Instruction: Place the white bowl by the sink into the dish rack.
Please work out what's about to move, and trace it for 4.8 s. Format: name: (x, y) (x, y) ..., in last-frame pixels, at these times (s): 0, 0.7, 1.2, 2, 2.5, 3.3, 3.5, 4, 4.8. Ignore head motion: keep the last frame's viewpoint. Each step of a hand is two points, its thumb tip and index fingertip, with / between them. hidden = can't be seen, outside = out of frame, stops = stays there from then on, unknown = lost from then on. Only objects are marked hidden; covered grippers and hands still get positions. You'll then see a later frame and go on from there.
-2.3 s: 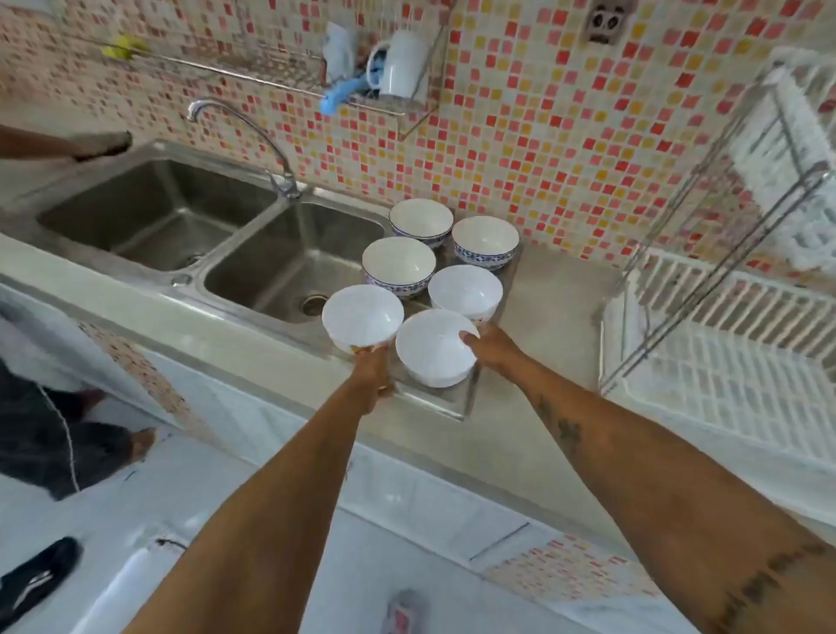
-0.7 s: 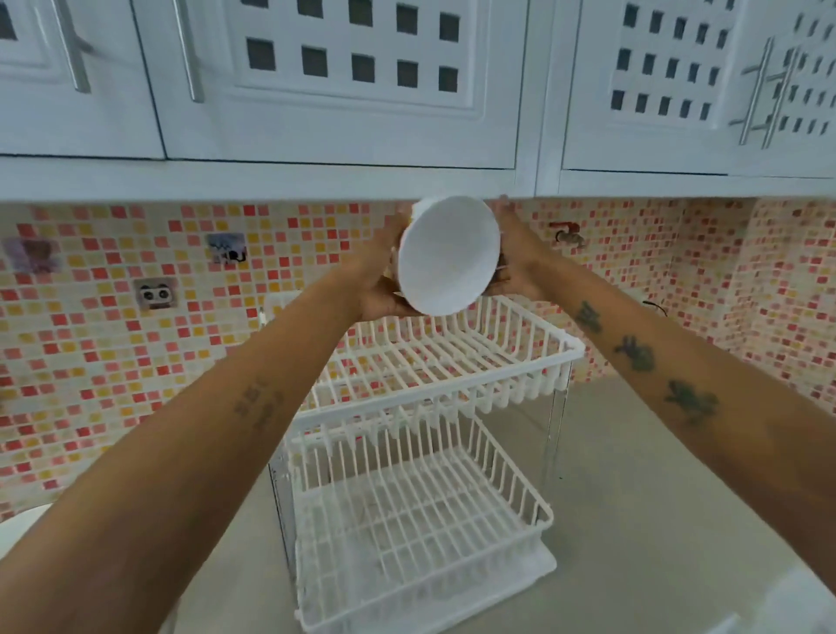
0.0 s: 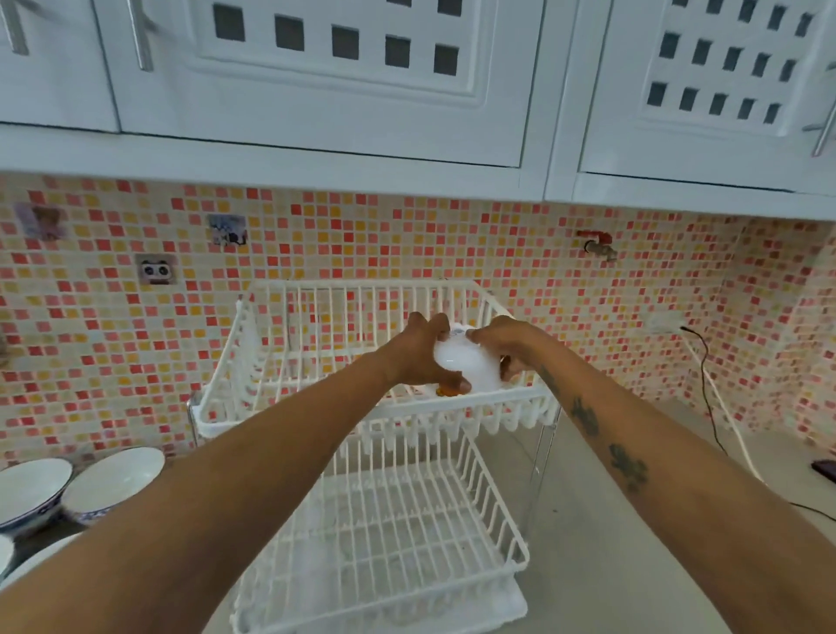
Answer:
white bowl with orange print: (466, 362) (444, 372) stops
white bowl with colourful print: outside outside outside outside outside (418, 256) (452, 300) (460, 338) (445, 361)
left hand: (464, 387)/(446, 337) (116, 295)/(112, 261) outside outside unknown
right hand: (466, 337)/(480, 348) (55, 257)/(76, 263) outside outside outside (469, 185)/(452, 266) (455, 265)/(462, 296) (470, 317)/(482, 329) (176, 235)/(183, 225)

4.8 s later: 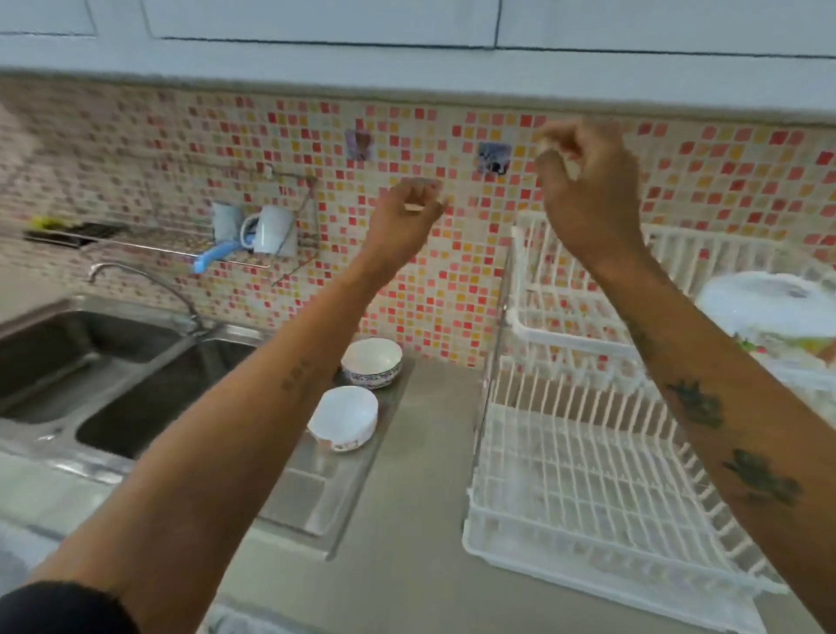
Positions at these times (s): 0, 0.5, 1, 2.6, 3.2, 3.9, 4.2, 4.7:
white bowl with floral print: (344, 417) (344, 417) (332, 410) (729, 143) (819, 261) (788, 303) (768, 302) (768, 302)
left hand: (442, 199)/(437, 209) (251, 362)/(255, 371) (306, 423)/(306, 423) (647, 93)/(727, 153) outside/(780, 233) (801, 347)/(750, 274) unknown
right hand: (544, 147)/(538, 139) (311, 321)/(314, 333) (358, 411)/(371, 377) (809, 138)/(819, 61) outside (813, 270)/(804, 284) (790, 205)/(798, 226) (331, 199)/(315, 199)

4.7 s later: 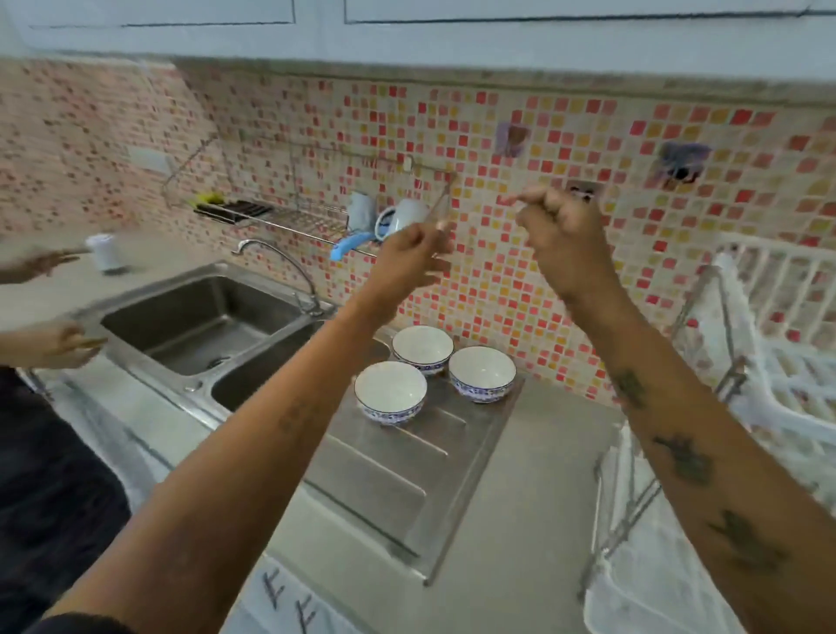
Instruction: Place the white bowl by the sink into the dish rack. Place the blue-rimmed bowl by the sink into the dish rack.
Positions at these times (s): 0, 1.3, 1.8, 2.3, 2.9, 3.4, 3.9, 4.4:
blue-rimmed patterned bowl: (391, 391) (394, 386) (543, 245) outside outside outside outside outside
left hand: (444, 226)/(452, 248) (371, 387)/(377, 372) (503, 231)/(516, 226) outside outside outside outside (556, 325)/(557, 346)
right hand: (519, 204)/(499, 203) (421, 399)/(431, 374) (601, 273)/(613, 210) outside outside outside outside (613, 180)/(579, 199)

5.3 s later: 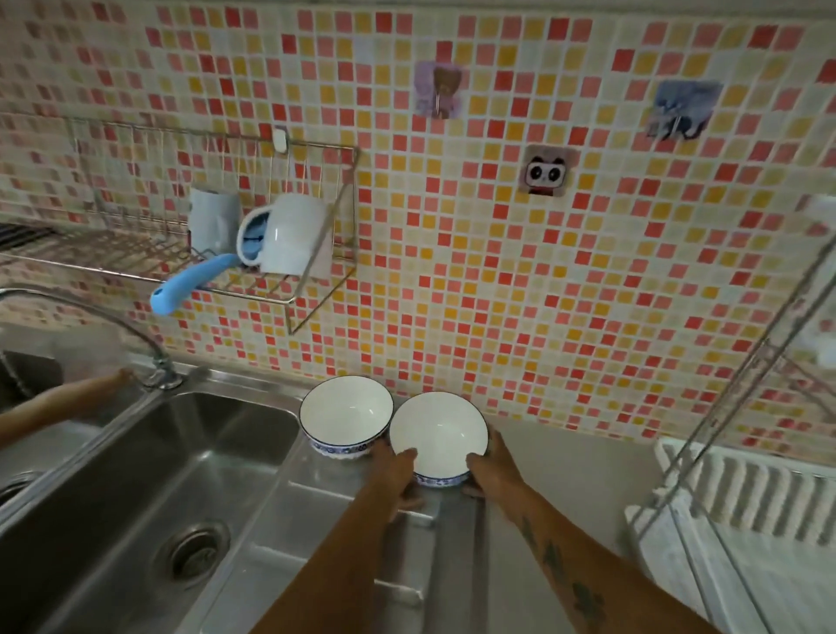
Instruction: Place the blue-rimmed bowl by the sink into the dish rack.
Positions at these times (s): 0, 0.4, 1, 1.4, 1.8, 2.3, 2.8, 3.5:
blue-rimmed patterned bowl: (439, 438) (449, 442) hidden hidden hidden outside outside hidden
left hand: (418, 448)/(396, 436) (452, 461)/(415, 424) outside unknown
right hand: (464, 457)/(477, 425) (480, 435)/(489, 412) outside unknown

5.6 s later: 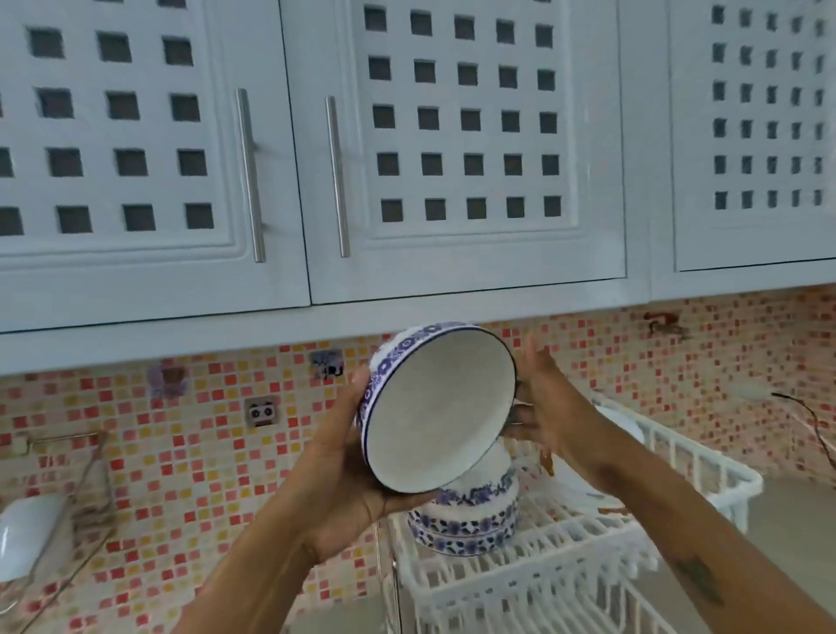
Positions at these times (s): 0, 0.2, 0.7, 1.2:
blue-rimmed patterned bowl: (438, 408) (459, 389) (469, 438) (469, 450)
left hand: (368, 381)/(419, 391) (460, 403)/(423, 373) (508, 464)/(442, 409) (505, 488)/(447, 423)
right hand: (523, 326)/(461, 348) (537, 328)/(470, 386) (488, 387)/(471, 417) (493, 411)/(475, 437)

